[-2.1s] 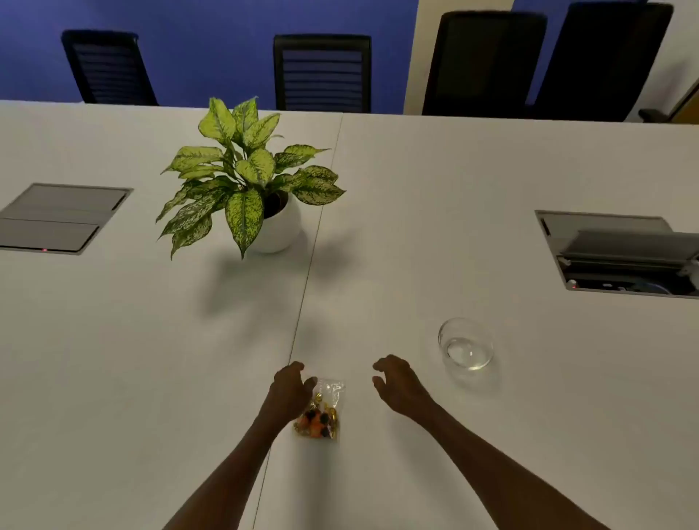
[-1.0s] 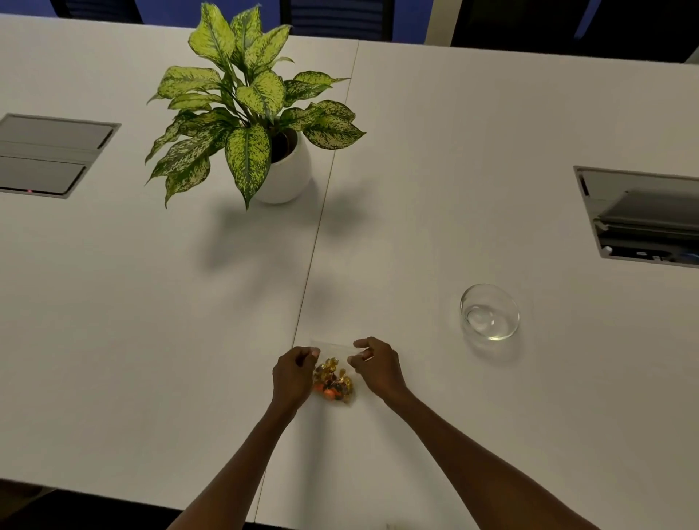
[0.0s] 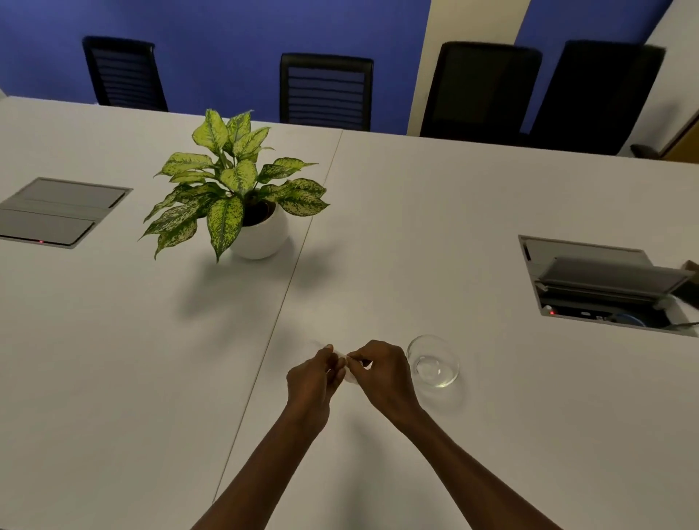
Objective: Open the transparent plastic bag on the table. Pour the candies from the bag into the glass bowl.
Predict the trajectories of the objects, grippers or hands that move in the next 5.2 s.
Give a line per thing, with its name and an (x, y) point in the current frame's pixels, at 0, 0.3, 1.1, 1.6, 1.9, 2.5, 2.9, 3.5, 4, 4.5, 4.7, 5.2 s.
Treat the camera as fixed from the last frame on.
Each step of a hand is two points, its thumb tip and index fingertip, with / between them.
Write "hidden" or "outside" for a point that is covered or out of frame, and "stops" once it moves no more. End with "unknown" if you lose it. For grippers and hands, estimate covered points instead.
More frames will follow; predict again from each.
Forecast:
transparent plastic bag: (345, 366) (385, 350) (401, 330) (403, 327) (409, 336) (404, 328) (405, 326) (406, 328) (412, 337) (394, 341) (395, 343) (402, 347)
gold and orange wrapped candies: hidden hidden hidden hidden hidden hidden hidden (404, 325) (409, 335) (394, 340) (392, 359) (396, 355)
left hand: (332, 350)/(339, 358) (370, 334)/(379, 338) (390, 307)/(403, 307) (397, 308)/(408, 315) (406, 309)/(408, 318) (396, 313)/(405, 319) (397, 311)/(409, 318) (394, 322)/(397, 321) (387, 326)/(391, 327) (380, 330)/(384, 329) (376, 316)/(378, 324) (382, 341)/(393, 353)
right hand: (349, 358)/(348, 363) (386, 345)/(385, 346) (400, 313)/(394, 309) (410, 313)/(403, 318) (405, 311)/(402, 323) (407, 315)/(399, 320) (409, 312)/(400, 317) (421, 322)/(420, 329) (440, 328)/(439, 337) (391, 352)/(394, 353) (397, 342)/(398, 352) (421, 342)/(419, 345)

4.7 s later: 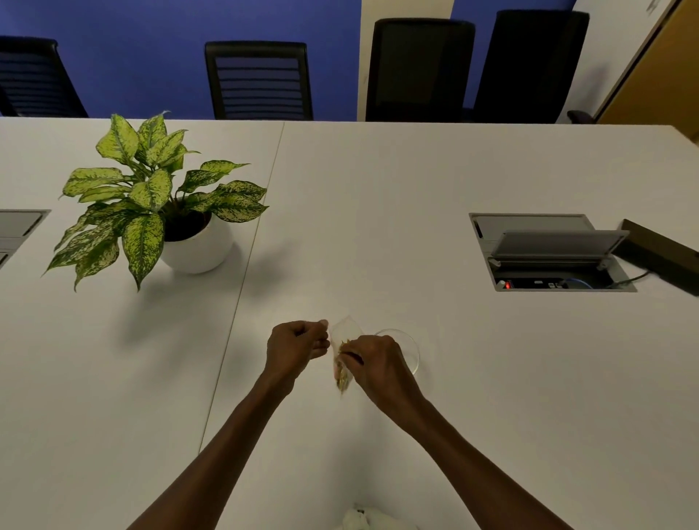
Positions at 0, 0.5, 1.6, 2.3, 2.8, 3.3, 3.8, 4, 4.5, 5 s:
transparent plastic bag: (343, 352) (353, 352) (380, 361) (385, 361) (384, 359) (381, 352) (383, 348) (382, 341) (379, 326) (375, 328)
gold and orange wrapped candies: (342, 368) (348, 362) (381, 362) (391, 358) stops
left hand: (323, 324)/(326, 332) (336, 346)/(350, 355) (360, 353)/(362, 354) (362, 346)/(364, 348) (354, 344)/(357, 345) (348, 335)/(351, 336) (355, 331)/(356, 334) (351, 325)/(355, 327) (363, 344)/(362, 337) (346, 324)/(345, 321)
right hand: (344, 350)/(348, 360) (370, 346)/(368, 349) (410, 366)/(404, 368) (412, 369)/(406, 372) (412, 368)/(409, 366) (405, 363)/(409, 356) (406, 332)/(403, 339) (400, 334)/(399, 334) (398, 340)/(401, 333) (396, 337)/(399, 327)

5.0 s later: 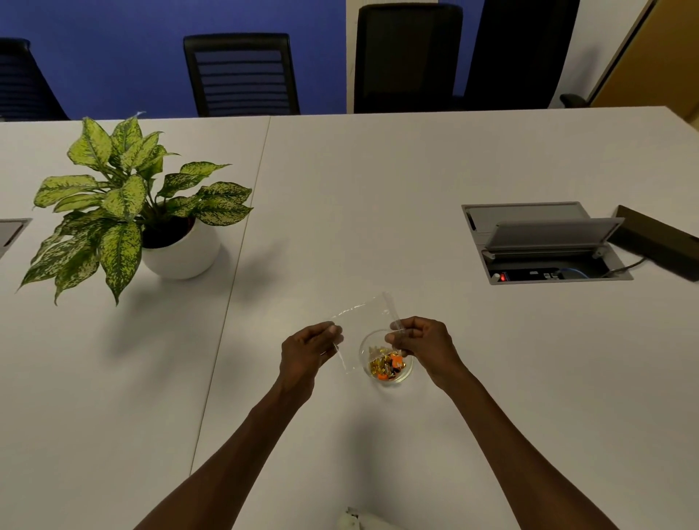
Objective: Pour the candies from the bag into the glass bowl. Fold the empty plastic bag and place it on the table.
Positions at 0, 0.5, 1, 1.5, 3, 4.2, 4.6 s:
transparent plastic bag: (366, 331) (364, 338) (347, 340) (304, 370) (235, 425) stops
left hand: (335, 329)/(335, 326) (338, 324)/(339, 321) (319, 344)/(321, 344) (279, 373)/(279, 369) (208, 434)/(208, 415) (218, 433)/(221, 425) (226, 432)/(223, 411)
right hand: (388, 340)/(391, 329) (381, 340)/(384, 327) (360, 363)/(366, 353) (331, 382)/(332, 371) (256, 429)/(259, 400) (254, 440)/(254, 403) (272, 430)/(270, 394)

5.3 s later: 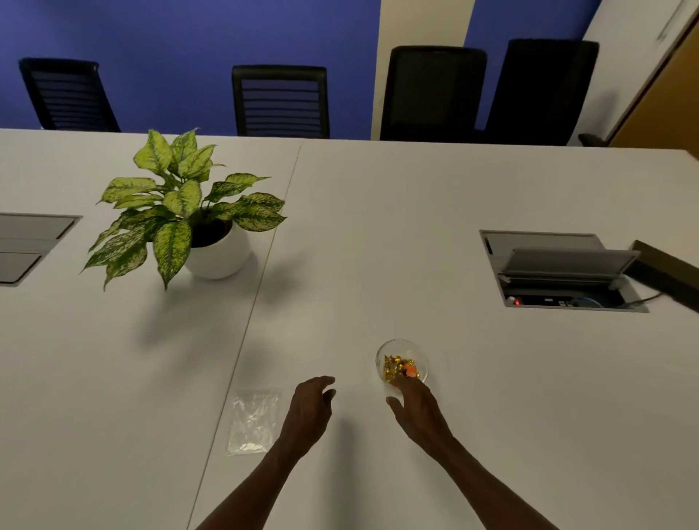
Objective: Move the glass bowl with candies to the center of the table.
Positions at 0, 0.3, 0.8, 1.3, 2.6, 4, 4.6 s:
gold and orange wrapped candies: (400, 368) (400, 368) (400, 368) (400, 369) (366, 279) (366, 270) (366, 270)
small glass bowl: (402, 364) (402, 364) (402, 366) (401, 363) (367, 272) (366, 263) (368, 258)
left hand: (329, 394)/(330, 381) (356, 378)/(357, 367) (373, 361)/(372, 360) (378, 365)/(381, 367) (347, 277)/(352, 280) (345, 264)/(340, 263) (339, 282)/(331, 269)
right hand: (391, 399)/(396, 378) (417, 393)/(419, 380) (423, 368)/(429, 367) (425, 366)/(434, 375) (387, 274)/(391, 282) (388, 263)/(390, 272) (394, 286)/(402, 280)

